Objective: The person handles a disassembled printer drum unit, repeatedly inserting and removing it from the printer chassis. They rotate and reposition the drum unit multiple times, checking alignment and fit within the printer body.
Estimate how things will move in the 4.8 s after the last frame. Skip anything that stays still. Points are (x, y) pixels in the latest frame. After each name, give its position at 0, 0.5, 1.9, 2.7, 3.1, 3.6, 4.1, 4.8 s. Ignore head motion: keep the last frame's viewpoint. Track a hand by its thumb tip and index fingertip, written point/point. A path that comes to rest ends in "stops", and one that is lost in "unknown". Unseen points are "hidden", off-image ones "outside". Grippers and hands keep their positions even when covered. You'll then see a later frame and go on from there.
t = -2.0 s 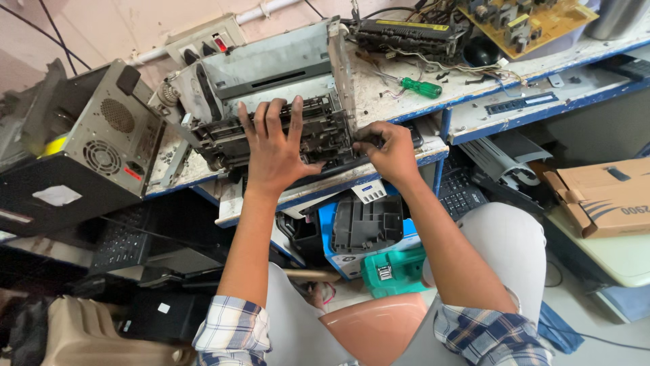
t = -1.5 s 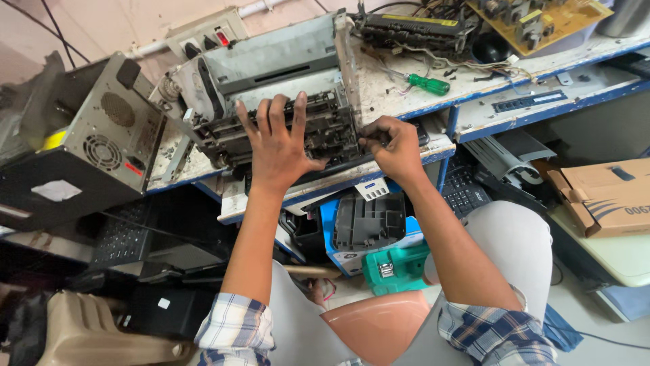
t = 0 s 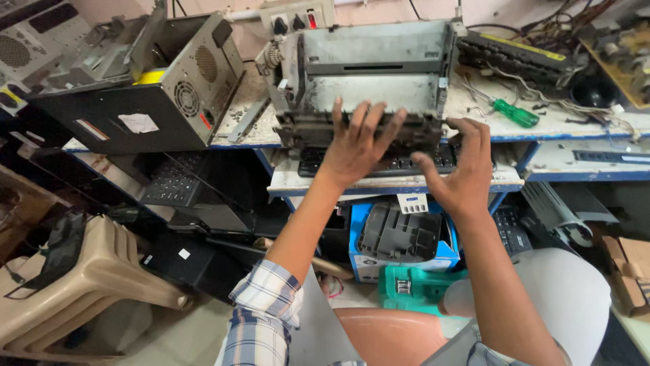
black printer drum unit: (361, 132) (361, 159) (370, 162) (377, 131) (364, 125) (363, 123) (365, 126) (360, 129)
left hand: (384, 130)/(404, 108) (394, 180)/(408, 169) (302, 159)/(290, 150) (310, 141)/(289, 127) (301, 136)/(278, 122) (303, 133)/(271, 113) (306, 136)/(287, 115) (310, 132)/(283, 114)
right hand: (419, 154)/(451, 123) (420, 177)/(433, 163) (414, 181)/(442, 172) (419, 147)/(446, 130) (408, 141)/(437, 120) (403, 143)/(434, 123) (406, 147)/(435, 131) (397, 151)/(425, 135)

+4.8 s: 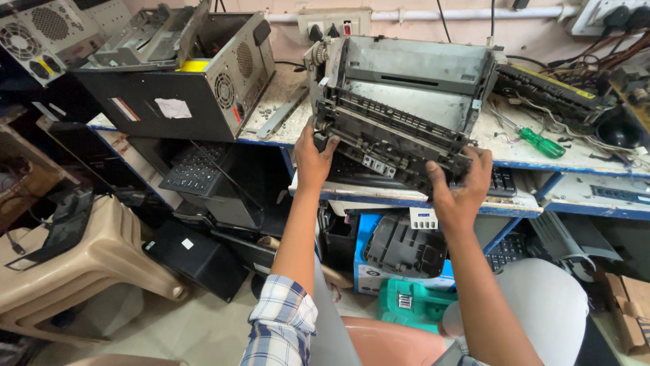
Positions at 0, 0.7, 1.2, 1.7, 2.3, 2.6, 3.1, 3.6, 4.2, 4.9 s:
black printer drum unit: (392, 139) (431, 137) (428, 132) (420, 138) (413, 132) (414, 130) (410, 133) (411, 132) (416, 130) (437, 144)
grey metal printer chassis: (404, 83) (423, 85) (418, 82) (415, 83) (409, 81) (411, 83) (414, 83) (413, 83) (415, 83) (419, 91)
left hand: (340, 136)/(316, 116) (348, 160)/(329, 125) (355, 158)/(325, 123) (358, 160)/(324, 119) (351, 153)/(324, 122) (351, 151)/(322, 123) (350, 149)/(320, 122) (354, 145)/(326, 121) (359, 141)/(327, 128) (370, 159)/(339, 152)
right hand: (428, 164)/(456, 152) (485, 145)/(507, 135) (482, 150)/(508, 135) (469, 153)/(506, 140) (448, 151)/(509, 144) (444, 149)/(493, 134) (442, 148)/(491, 139) (441, 151)/(487, 140) (445, 146)/(495, 129) (481, 147)/(521, 129)

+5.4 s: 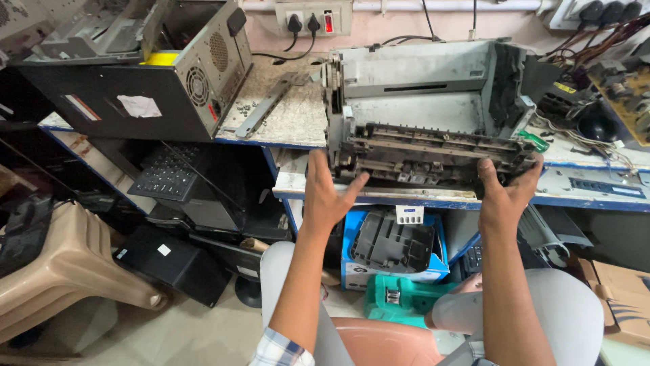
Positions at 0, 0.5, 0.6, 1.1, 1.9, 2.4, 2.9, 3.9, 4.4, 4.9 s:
black printer drum unit: (439, 157) (426, 112) (425, 110) (429, 117) (435, 120) (438, 121) (438, 127) (439, 118) (442, 128) (438, 148)
grey metal printer chassis: (427, 98) (426, 59) (423, 62) (425, 66) (426, 69) (433, 71) (424, 70) (424, 65) (418, 74) (411, 88)
left hand: (367, 174)/(331, 149) (362, 130)/(324, 101) (361, 135)/(320, 101) (359, 142)/(322, 105) (362, 149)/(332, 112) (366, 150)/(338, 120) (360, 140)/(340, 122) (362, 140)/(336, 119) (366, 159)/(332, 132) (361, 181)/(327, 171)
right hand: (481, 162)/(525, 143) (473, 114)/(498, 102) (471, 118)/(504, 110) (482, 115)/(518, 110) (493, 113)/(538, 111) (496, 117)/(535, 111) (490, 133)/(514, 129) (499, 114)/(531, 109) (484, 124)/(536, 107) (478, 147)/(527, 120)

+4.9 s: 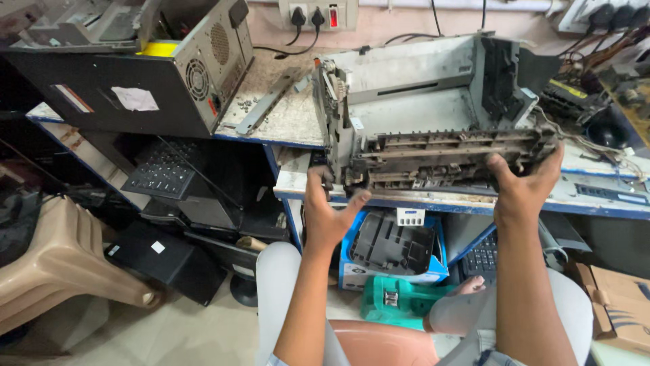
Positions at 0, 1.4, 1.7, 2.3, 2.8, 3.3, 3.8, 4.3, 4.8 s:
black printer drum unit: (449, 161) (452, 156) (457, 162) (494, 165) (477, 172) (514, 181) (507, 182) (498, 183) (498, 180)
grey metal printer chassis: (427, 100) (412, 106) stops
left hand: (371, 193)/(334, 180) (351, 198)/(344, 192) (348, 201)/(345, 194) (365, 200)/(359, 185) (367, 198)/(362, 184) (356, 195)/(353, 187) (325, 186)/(326, 183) (329, 191)/(328, 188) (265, 199)/(263, 196)
right hand: (488, 160)/(539, 135) (465, 177)/(559, 149) (471, 180)/(570, 150) (517, 180)/(595, 159) (520, 181)/(576, 169) (590, 183)/(611, 171) (575, 182)/(610, 172) (563, 179)/(598, 166) (564, 177)/(605, 167)

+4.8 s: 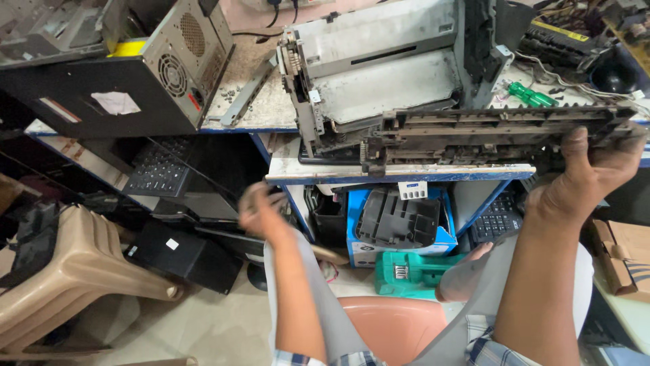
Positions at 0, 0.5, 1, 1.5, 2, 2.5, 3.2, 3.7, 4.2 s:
black printer drum unit: (496, 139) (440, 135) (429, 134) (423, 131) (422, 131) (420, 130) (415, 130) (413, 131) (408, 126)
grey metal printer chassis: (390, 71) (390, 71) (390, 71) (393, 63) (394, 61) (392, 58) (392, 58) (392, 58) (382, 62)
left hand: (260, 186)/(259, 183) (290, 190)/(263, 182) (340, 172)/(325, 165) (342, 176)/(324, 173) (340, 175)/(322, 172) (332, 169)/(310, 164) (334, 166)/(299, 152) (292, 54)/(293, 41) (292, 67)/(281, 78)
right hand: (568, 127)/(617, 110) (505, 120)/(535, 113) (496, 117)/(526, 108) (487, 118)/(527, 105) (457, 149)/(548, 96) (460, 142)/(524, 109) (452, 139)/(519, 127) (450, 133)/(519, 123) (445, 139)/(503, 129)

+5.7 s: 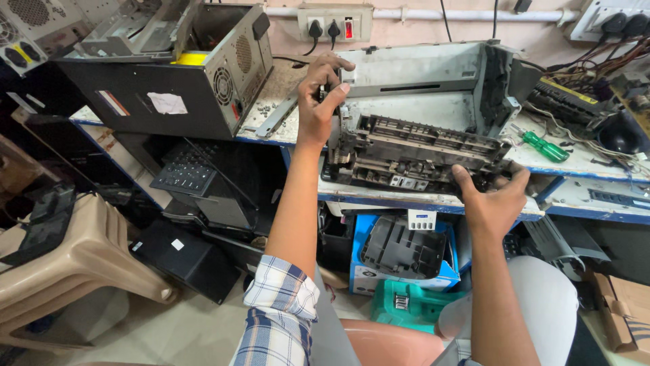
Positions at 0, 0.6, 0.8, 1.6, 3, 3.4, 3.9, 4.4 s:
black printer drum unit: (425, 156) (438, 156) (436, 155) (441, 146) (436, 154) (433, 163) (438, 150) (436, 145)
left hand: (345, 89)/(331, 95) (342, 89)/(328, 97) (342, 90)/(329, 98) (343, 89)/(328, 96) (359, 153)/(333, 89) (358, 153)/(332, 88) (361, 146)/(335, 86) (365, 147)/(339, 89)
right hand: (457, 169)/(502, 167) (467, 171)/(522, 165) (467, 170)/(521, 165) (471, 164)/(523, 156) (469, 152)/(516, 139) (465, 172)/(496, 166) (468, 150)/(536, 140) (469, 145)/(506, 133)

